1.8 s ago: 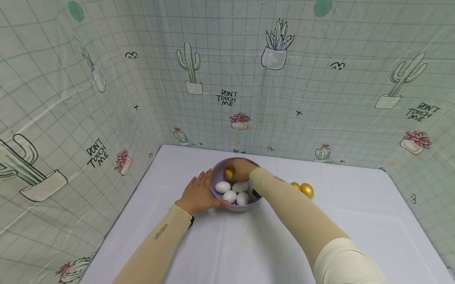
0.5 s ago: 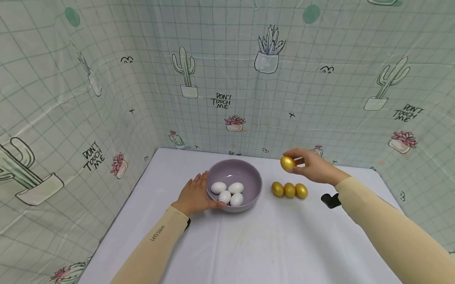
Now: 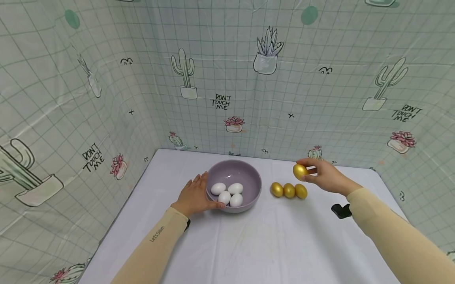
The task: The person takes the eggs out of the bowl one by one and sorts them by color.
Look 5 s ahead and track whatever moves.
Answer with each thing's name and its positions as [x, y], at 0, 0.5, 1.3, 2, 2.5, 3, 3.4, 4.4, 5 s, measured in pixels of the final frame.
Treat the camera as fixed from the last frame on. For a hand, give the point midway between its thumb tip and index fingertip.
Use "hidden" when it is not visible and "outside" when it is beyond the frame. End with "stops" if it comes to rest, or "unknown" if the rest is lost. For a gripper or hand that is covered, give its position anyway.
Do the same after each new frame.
golden egg: [300, 171] [310, 176] [316, 188] [316, 193] stops
right hand: [300, 170] [308, 175] [315, 187] [315, 191] [315, 191] [313, 191] [313, 191] [319, 175] [294, 163]

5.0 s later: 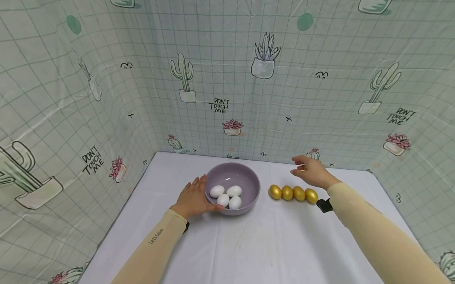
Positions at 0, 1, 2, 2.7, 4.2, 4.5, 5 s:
right hand: [292, 165] [252, 174] [236, 190] [230, 196] [231, 203] stops

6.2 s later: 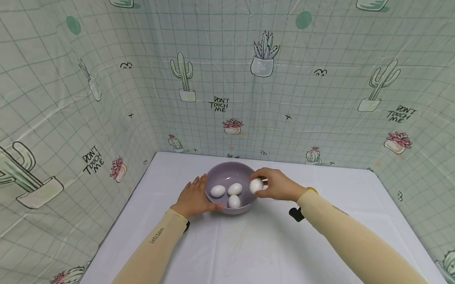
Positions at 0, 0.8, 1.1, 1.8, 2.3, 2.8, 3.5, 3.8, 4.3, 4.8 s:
white egg: [256, 186] [281, 201] [280, 204] [278, 209] stops
right hand: [254, 187] [279, 201] [278, 204] [277, 209] [277, 208] [277, 206] [258, 187] [247, 185] [232, 191] [229, 195]

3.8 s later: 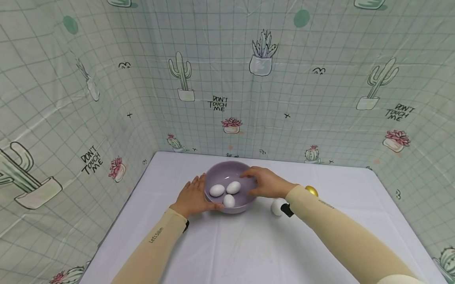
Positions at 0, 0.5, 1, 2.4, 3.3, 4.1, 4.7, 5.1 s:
white egg: [229, 201] [229, 201] [229, 201] [228, 199] [233, 192] [251, 190] [277, 191] [288, 195]
right hand: [246, 184] [231, 190] [229, 194] [228, 199] [233, 192] [251, 190] [276, 191] [287, 195]

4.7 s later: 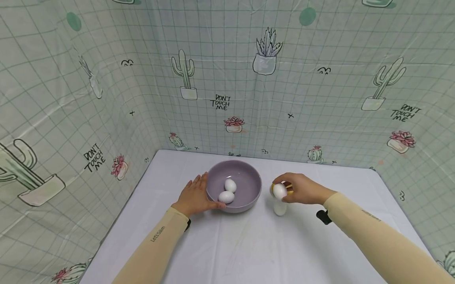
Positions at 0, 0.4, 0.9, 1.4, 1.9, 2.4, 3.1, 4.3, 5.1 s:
white egg: [279, 191] [290, 196] [293, 203] [292, 207] stops
right hand: [279, 191] [289, 195] [292, 202] [292, 206] [290, 207] [291, 205] [294, 201] [271, 185] [242, 184]

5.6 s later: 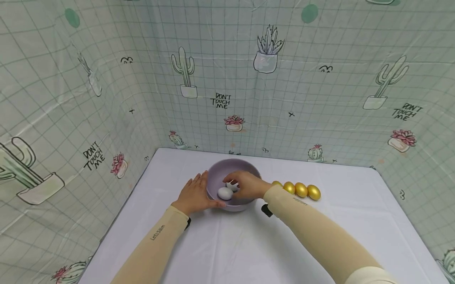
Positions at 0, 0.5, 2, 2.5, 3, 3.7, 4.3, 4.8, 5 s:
white egg: [225, 193] [224, 193] [221, 196] [226, 190] [244, 183] [284, 189] [301, 195] [305, 200] [305, 201]
right hand: [230, 188] [226, 191] [221, 197] [227, 190] [243, 182] [283, 189] [299, 194] [303, 199] [303, 201]

